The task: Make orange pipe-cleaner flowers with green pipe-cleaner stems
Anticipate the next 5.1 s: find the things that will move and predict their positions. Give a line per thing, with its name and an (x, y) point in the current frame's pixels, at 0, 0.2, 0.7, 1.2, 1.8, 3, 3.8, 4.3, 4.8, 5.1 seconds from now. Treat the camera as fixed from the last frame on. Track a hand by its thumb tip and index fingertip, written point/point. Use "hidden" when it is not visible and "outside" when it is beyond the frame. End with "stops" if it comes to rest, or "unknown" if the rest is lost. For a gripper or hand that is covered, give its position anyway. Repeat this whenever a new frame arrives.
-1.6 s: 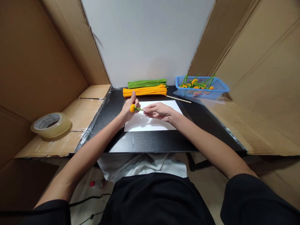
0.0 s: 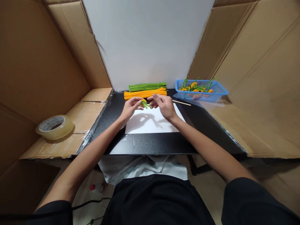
orange pipe-cleaner flower with green stem: (144, 103) (144, 102) (146, 103) (144, 105) (145, 106) (142, 113) (186, 87) hidden hidden hidden
left hand: (143, 101)/(143, 100) (142, 100)/(142, 100) (144, 103)/(143, 101) (146, 107)/(145, 103) (143, 107)/(145, 106) (148, 111)/(143, 114) (137, 104)/(137, 99) (130, 100)/(132, 97) (129, 101)/(131, 95) (126, 98)/(129, 94)
right hand: (153, 94)/(147, 101) (149, 101)/(145, 100) (150, 102)/(150, 103) (150, 101)/(152, 102) (147, 107)/(145, 108) (146, 111)/(142, 108) (191, 89)/(187, 86) (152, 101)/(147, 95) (148, 98)/(141, 89) (146, 96)/(141, 93)

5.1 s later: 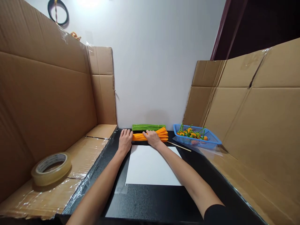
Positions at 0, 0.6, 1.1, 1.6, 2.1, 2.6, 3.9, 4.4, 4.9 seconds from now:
orange pipe cleaner: hidden hidden hidden hidden hidden hidden (151, 125) (142, 145) (167, 123)
orange pipe cleaner: hidden hidden hidden hidden hidden hidden (153, 135) (146, 140) (143, 138)
left hand: (130, 138)/(133, 134) (128, 140)/(130, 138) (131, 139)/(129, 130) (132, 141)/(131, 133) (132, 141)/(133, 136) (132, 141)/(133, 137) (143, 139)/(140, 130) (130, 133)/(119, 131) (123, 132)/(119, 132)
right hand: (148, 137)/(144, 133) (159, 138)/(155, 135) (160, 137)/(160, 130) (161, 138)/(158, 138) (157, 138)/(158, 138) (159, 135)/(158, 136) (158, 142)/(156, 146) (152, 146)/(151, 149) (160, 141)/(158, 143)

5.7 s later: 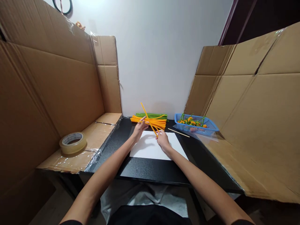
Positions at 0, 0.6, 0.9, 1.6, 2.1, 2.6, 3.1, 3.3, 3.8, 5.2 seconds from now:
orange pipe cleaner: (148, 119) (148, 137) (151, 140) (138, 131) (132, 137) (132, 138) (133, 140) (132, 140) (132, 139) (133, 136)
orange pipe cleaner: (148, 123) (147, 138) (158, 142) (169, 152) (166, 156) (166, 157) (163, 159) (172, 156) stops
left hand: (143, 119)/(146, 117) (152, 124)/(155, 132) (155, 129)/(157, 133) (151, 129)/(152, 124) (153, 128)/(154, 129) (153, 129)/(154, 128) (156, 130)/(155, 128) (155, 130)/(154, 128) (156, 130)/(155, 130) (155, 131)/(155, 131)

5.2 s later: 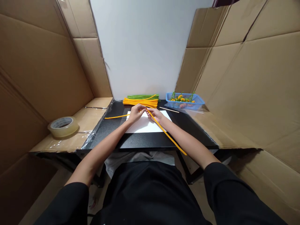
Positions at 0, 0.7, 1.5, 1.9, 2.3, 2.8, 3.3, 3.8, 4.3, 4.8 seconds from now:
orange pipe cleaner: (125, 116) (124, 113) (126, 114) (126, 110) (126, 110) (124, 110) (124, 107) (127, 107) (123, 113) (124, 109)
orange pipe cleaner: (164, 131) (163, 132) (165, 130) (167, 128) (164, 130) (166, 130) (170, 132) (166, 130) (175, 140) (166, 128)
left hand: (146, 109)/(146, 109) (145, 109)/(145, 109) (147, 108)/(146, 107) (145, 107)/(146, 108) (143, 110)/(144, 110) (142, 110)/(145, 111) (142, 111)/(144, 111) (144, 109)/(145, 111) (143, 112)/(142, 114) (143, 110)/(144, 112)

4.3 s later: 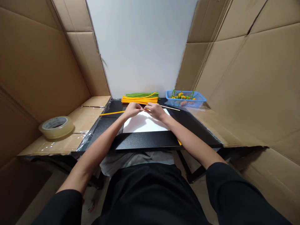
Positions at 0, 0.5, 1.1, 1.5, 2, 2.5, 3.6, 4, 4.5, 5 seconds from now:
orange pipe cleaner: (122, 112) (122, 107) (123, 111) (123, 112) (123, 115) (120, 118) (118, 118) (116, 118) (132, 111) (132, 103)
orange pipe cleaner: (177, 139) (167, 127) (178, 140) (178, 140) (178, 139) hidden (170, 128) (168, 106) (180, 113) (167, 110)
left hand: (142, 110)/(142, 112) (142, 108)/(144, 110) (142, 109)/(143, 110) (143, 111)/(145, 112) (147, 109)/(145, 112) (146, 111)/(142, 117) (143, 114)/(144, 115) (139, 113)/(140, 115) (135, 111)/(136, 113) (127, 104)/(124, 102)
right hand: (145, 111)/(144, 111) (145, 110)/(145, 111) (145, 110)/(144, 112) (145, 110)/(146, 111) (146, 108)/(146, 111) (145, 110)/(146, 113) (147, 113)/(147, 115) (155, 112)/(149, 112) (167, 112)/(166, 113) (171, 110)/(174, 110)

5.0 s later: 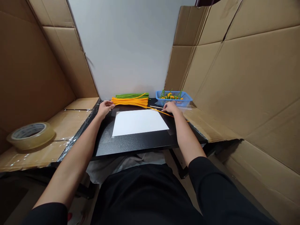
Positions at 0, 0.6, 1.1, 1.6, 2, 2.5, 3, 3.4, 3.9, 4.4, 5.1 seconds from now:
orange pipe cleaner: (122, 104) (85, 96) (56, 67) (111, 99) (107, 109) (109, 111) (106, 108) (109, 99) (122, 88) (138, 90) (137, 88)
orange pipe cleaner: (157, 111) (135, 115) (57, 107) (89, 111) (66, 114) (68, 118) (69, 118) (71, 112) (81, 98) (112, 102) (115, 88)
thin wooden stick: (158, 108) (161, 104) (155, 85) (145, 94) (144, 94) (146, 101) (139, 104) (137, 107) (139, 104) (139, 102) (140, 102)
left hand: (116, 106)/(114, 104) (60, 81)/(62, 77) (110, 61)/(108, 57) (137, 98)/(136, 100) (137, 100)/(138, 101) (137, 99)/(139, 100) (137, 108)/(137, 108) (135, 108)/(137, 108) (138, 102)/(140, 101) (137, 107)/(138, 105) (136, 106)/(136, 108)
right hand: (161, 110)/(164, 110) (160, 107)/(160, 107) (145, 94)/(144, 95) (140, 96)/(139, 101) (143, 95)/(140, 105) (141, 96)/(141, 102) (137, 111)/(138, 112) (132, 114)/(138, 115) (135, 106)/(139, 112) (137, 104)/(141, 110) (137, 104)/(139, 104)

